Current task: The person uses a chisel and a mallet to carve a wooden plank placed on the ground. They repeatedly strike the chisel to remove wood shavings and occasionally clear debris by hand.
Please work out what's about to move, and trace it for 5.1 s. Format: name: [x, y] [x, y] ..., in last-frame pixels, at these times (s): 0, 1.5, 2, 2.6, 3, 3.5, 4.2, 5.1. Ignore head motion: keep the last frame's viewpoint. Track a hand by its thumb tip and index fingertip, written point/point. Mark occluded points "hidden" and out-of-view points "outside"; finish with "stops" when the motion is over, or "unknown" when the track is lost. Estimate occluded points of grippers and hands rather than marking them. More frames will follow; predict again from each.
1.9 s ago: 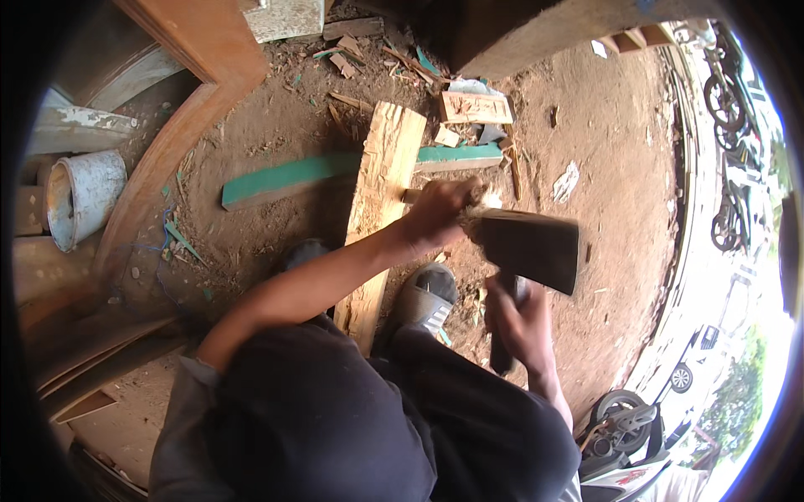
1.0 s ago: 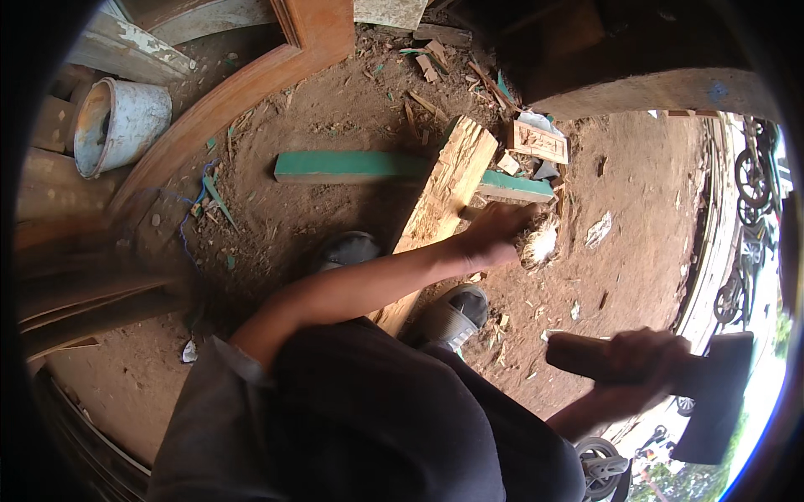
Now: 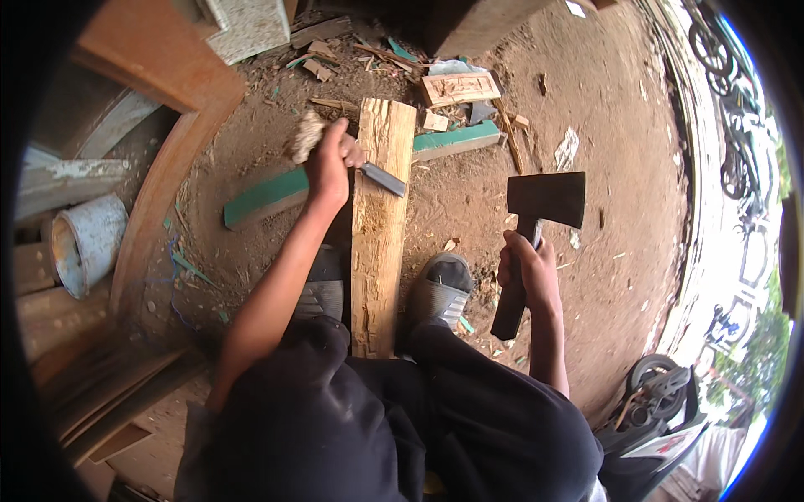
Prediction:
chisel with frayed wooden handle: [349, 157] [405, 145] [389, 175] [386, 186] [387, 189] [384, 196] [384, 197] [465, 139]
hatchet with dark wooden handle: [529, 238] [497, 263] [491, 269] [491, 269] [494, 267] [515, 270] [523, 245] [523, 245]
left hand: [346, 120]/[338, 148] [434, 117]/[426, 135] [415, 148]/[408, 161] [411, 154]/[401, 169] [412, 159]/[405, 171] [406, 166]/[398, 183] [409, 170]/[401, 185] [419, 63]/[395, 63]
right hand: [509, 239]/[511, 255] [499, 217]/[492, 217] [494, 290]/[506, 287] [504, 291]/[494, 300] [467, 290]/[479, 301] [505, 298]/[516, 301] [477, 288]/[475, 301] [463, 78]/[465, 103]

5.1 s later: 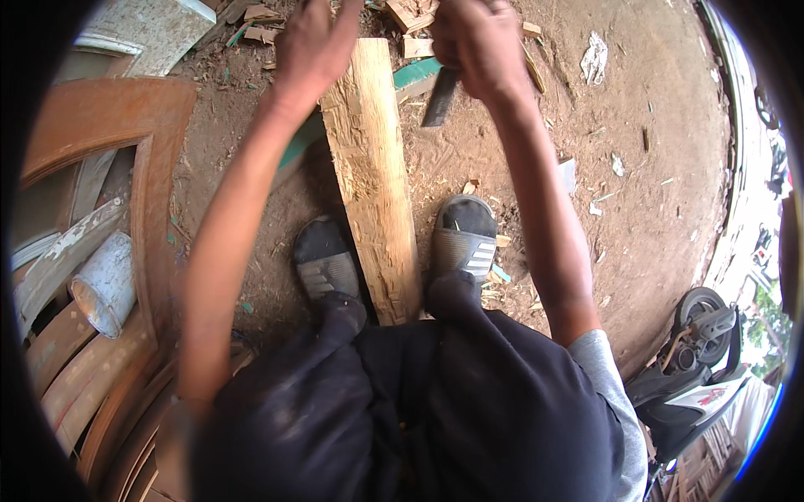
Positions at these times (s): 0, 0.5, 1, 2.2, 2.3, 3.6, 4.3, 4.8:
chisel with frayed wooden handle: [452, 63] [420, 80] [421, 70] [419, 78] [423, 75] [460, 92] [458, 97] [338, 112]
left hand: outside [362, 30]/[348, 22] [359, 24]/[348, 19] [355, 24]/[350, 29] [354, 25]/[349, 29] [356, 22]/[350, 26] [360, 21]/[353, 17] [314, 12]/[319, 1]
right hand: outside/[439, 17] [407, 30]/[427, 47] [404, 15]/[420, 39] [407, 48]/[409, 68] [403, 47]/[404, 67] [465, 37]/[464, 76] [459, 55]/[463, 87] [323, 118]/[334, 103]

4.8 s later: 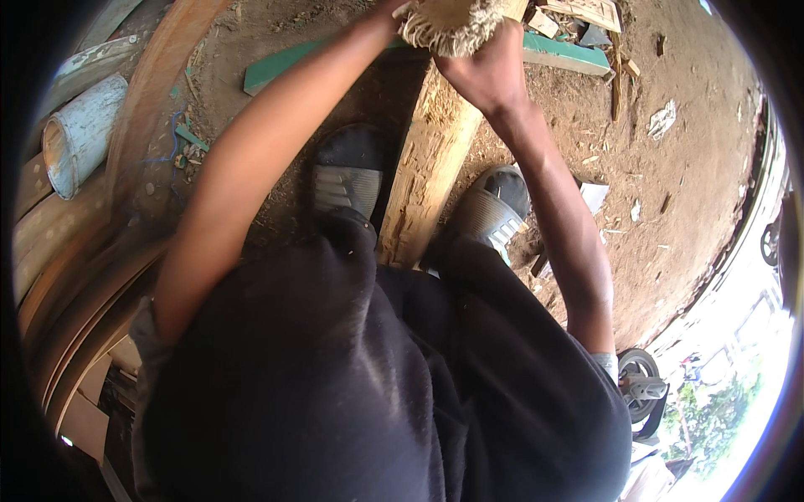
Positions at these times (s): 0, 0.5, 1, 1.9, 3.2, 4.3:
chisel with frayed wooden handle: [455, 31] [597, 65] [570, 42] [573, 44] [565, 43] [535, 87]
right hand: [438, 28]/[454, 21] [617, 28]/[613, 42] outside/[592, 9] [594, 2]/[586, 16] outside/[564, 5] [549, 36]/[549, 71]

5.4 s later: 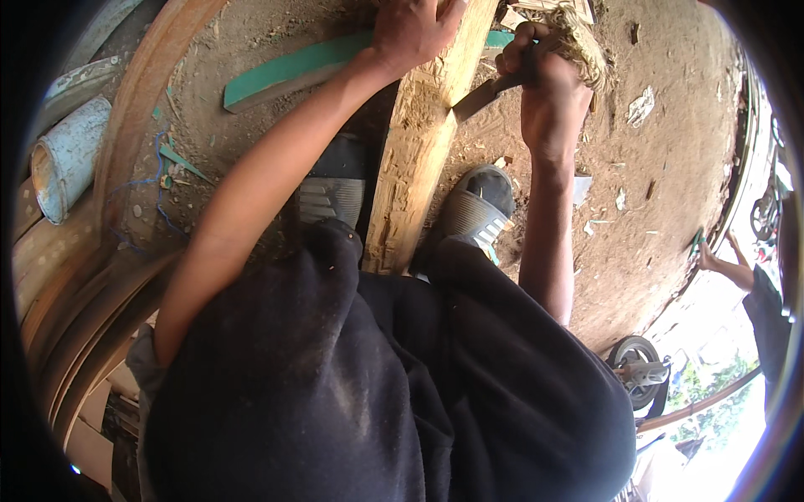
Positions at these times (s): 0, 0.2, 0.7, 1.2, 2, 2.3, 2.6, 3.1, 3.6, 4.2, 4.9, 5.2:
chisel with frayed wooden handle: [525, 73] [529, 71] [589, 82] [596, 70] [570, 56] [514, 58] [597, 61] [525, 57] [585, 56] [528, 52] [513, 25] [540, 19]
left hand: outside outside outside outside [451, 5]/outside [454, 1]/outside [450, 1]/outside [449, 1]/outside [443, 8]/outside outside outside outside
right hand: [592, 65]/[526, 44] [625, 70]/[533, 47] [689, 84]/[620, 59] [689, 63]/[613, 39] [714, 81]/outside [583, 33]/[495, 40] [717, 86]/outside [605, 38]/[516, 37] [666, 40]/[612, 28] [637, 10]/[555, 10] outside [654, 7]/outside

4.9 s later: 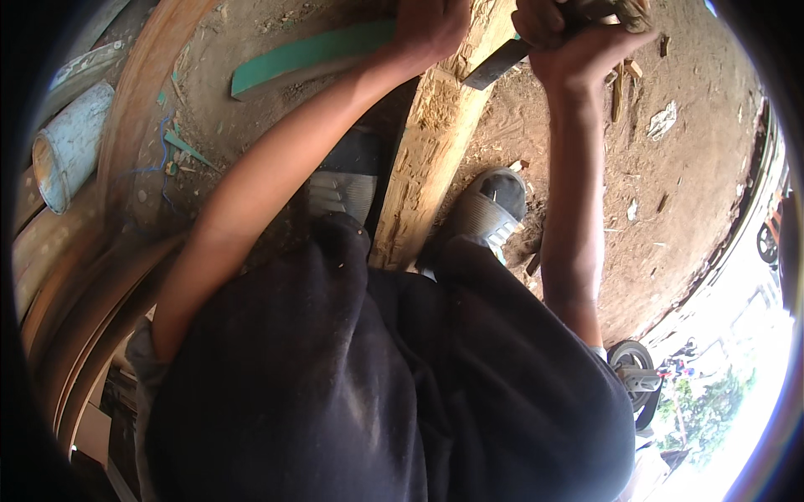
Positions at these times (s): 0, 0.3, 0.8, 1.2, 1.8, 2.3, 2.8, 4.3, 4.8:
chisel with frayed wooden handle: [546, 31] [578, 31] [548, 18] [559, 50] [505, 78] [580, 71] [537, 79] [518, 49] [505, 158]
right hand: [670, 17]/outside [699, 38]/outside outside [661, 39]/[533, 1] [641, 42]/[520, 32] [689, 54]/[605, 36] [653, 67]/[537, 12] [634, 48]/[503, 17] [590, 135]/[492, 119]

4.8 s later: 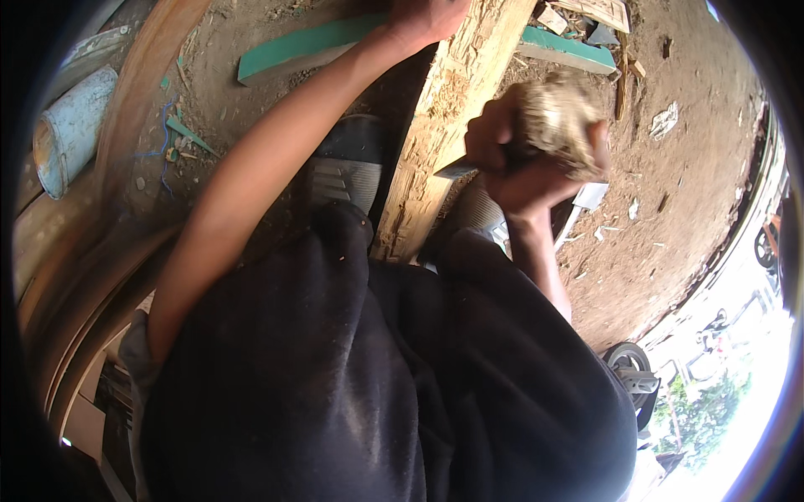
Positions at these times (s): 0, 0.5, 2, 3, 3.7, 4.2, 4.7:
chisel with frayed wooden handle: [513, 148] [533, 146] [475, 176] [486, 163] [484, 186] [504, 159] [509, 153]
right hand: [597, 128]/[500, 110] [638, 133]/[510, 102] [526, 154]/[430, 144] [555, 124]/[475, 150] [495, 158]/[468, 137] [490, 132]/[497, 107] [523, 103]/[523, 135]

